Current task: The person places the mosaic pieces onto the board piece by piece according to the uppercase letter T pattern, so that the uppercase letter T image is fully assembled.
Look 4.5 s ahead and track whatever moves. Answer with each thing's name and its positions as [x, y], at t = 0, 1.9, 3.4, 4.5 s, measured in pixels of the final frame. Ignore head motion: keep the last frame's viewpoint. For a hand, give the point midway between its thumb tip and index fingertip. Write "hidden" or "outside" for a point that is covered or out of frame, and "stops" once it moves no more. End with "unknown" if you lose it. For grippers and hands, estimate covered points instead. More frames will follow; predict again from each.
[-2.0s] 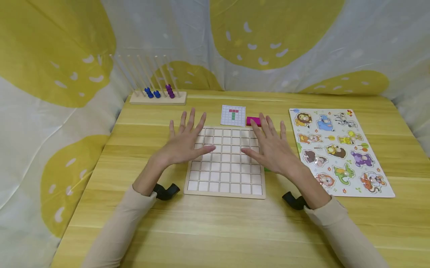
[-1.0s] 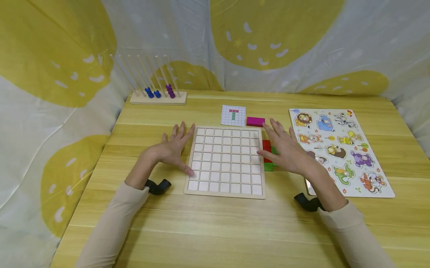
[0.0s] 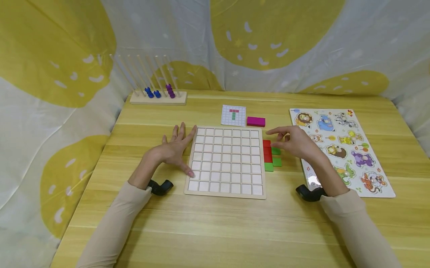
red square mosaic tile: [267, 144] [266, 140] [267, 139] [247, 137]
right hand: [266, 140] [263, 141] [265, 141] [245, 138]

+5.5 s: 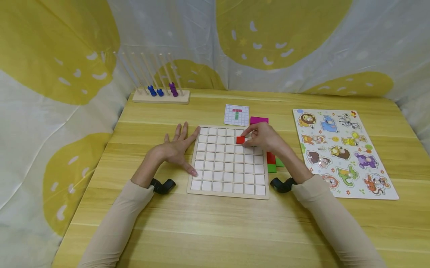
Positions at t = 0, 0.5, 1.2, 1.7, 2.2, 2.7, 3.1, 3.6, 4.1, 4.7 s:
red square mosaic tile: [270, 154] [270, 154] [270, 154] [270, 154] [270, 154] [270, 154] [270, 154] [271, 151] [271, 147] [273, 144]
right hand: [238, 142] [237, 142] [236, 142] [254, 137] [268, 147] [267, 151] [267, 151] [268, 149] [268, 147] [268, 144]

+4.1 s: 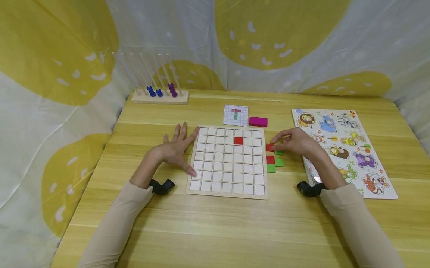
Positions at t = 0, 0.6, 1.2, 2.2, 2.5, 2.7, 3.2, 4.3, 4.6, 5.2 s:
red square mosaic tile: [270, 147] [271, 144] [271, 144] [271, 142] [262, 137] [252, 136] [235, 138] [230, 139] stops
right hand: [267, 147] [267, 144] [268, 146] [268, 145] [259, 139] [248, 139] [231, 140] [225, 142] stops

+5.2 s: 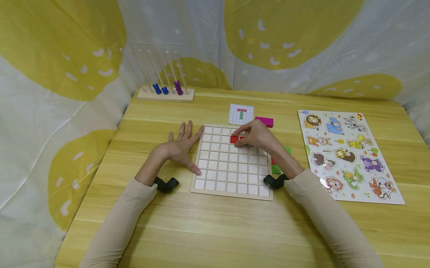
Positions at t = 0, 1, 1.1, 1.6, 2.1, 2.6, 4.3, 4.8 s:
red square mosaic tile: [273, 162] [273, 162] [273, 162] [275, 159] [276, 150] [276, 149] [276, 149] [278, 143]
right hand: [229, 142] [270, 156] [271, 157] [272, 155] [273, 147] [274, 149] [273, 152] [275, 147]

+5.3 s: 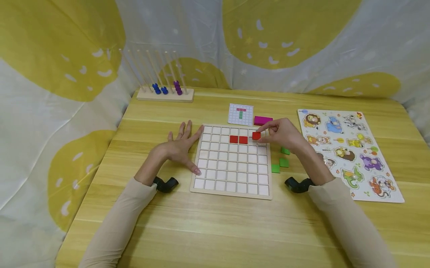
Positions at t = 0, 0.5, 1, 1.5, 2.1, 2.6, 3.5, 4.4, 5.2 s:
red square mosaic tile: [257, 136] [232, 137] [226, 138] stops
right hand: [253, 138] [229, 139] [222, 140] [222, 141] [221, 140] [221, 140] [276, 145] [284, 152] [283, 152]

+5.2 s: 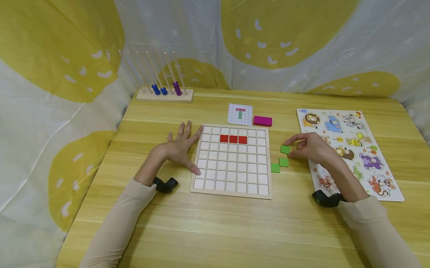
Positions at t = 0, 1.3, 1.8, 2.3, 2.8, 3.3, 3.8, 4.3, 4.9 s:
green square mosaic tile: [285, 149] [275, 139] [242, 142] [234, 146] stops
right hand: [282, 151] [273, 142] [240, 144] [231, 148] [231, 150] [230, 149] [237, 147] [273, 155] [281, 163]

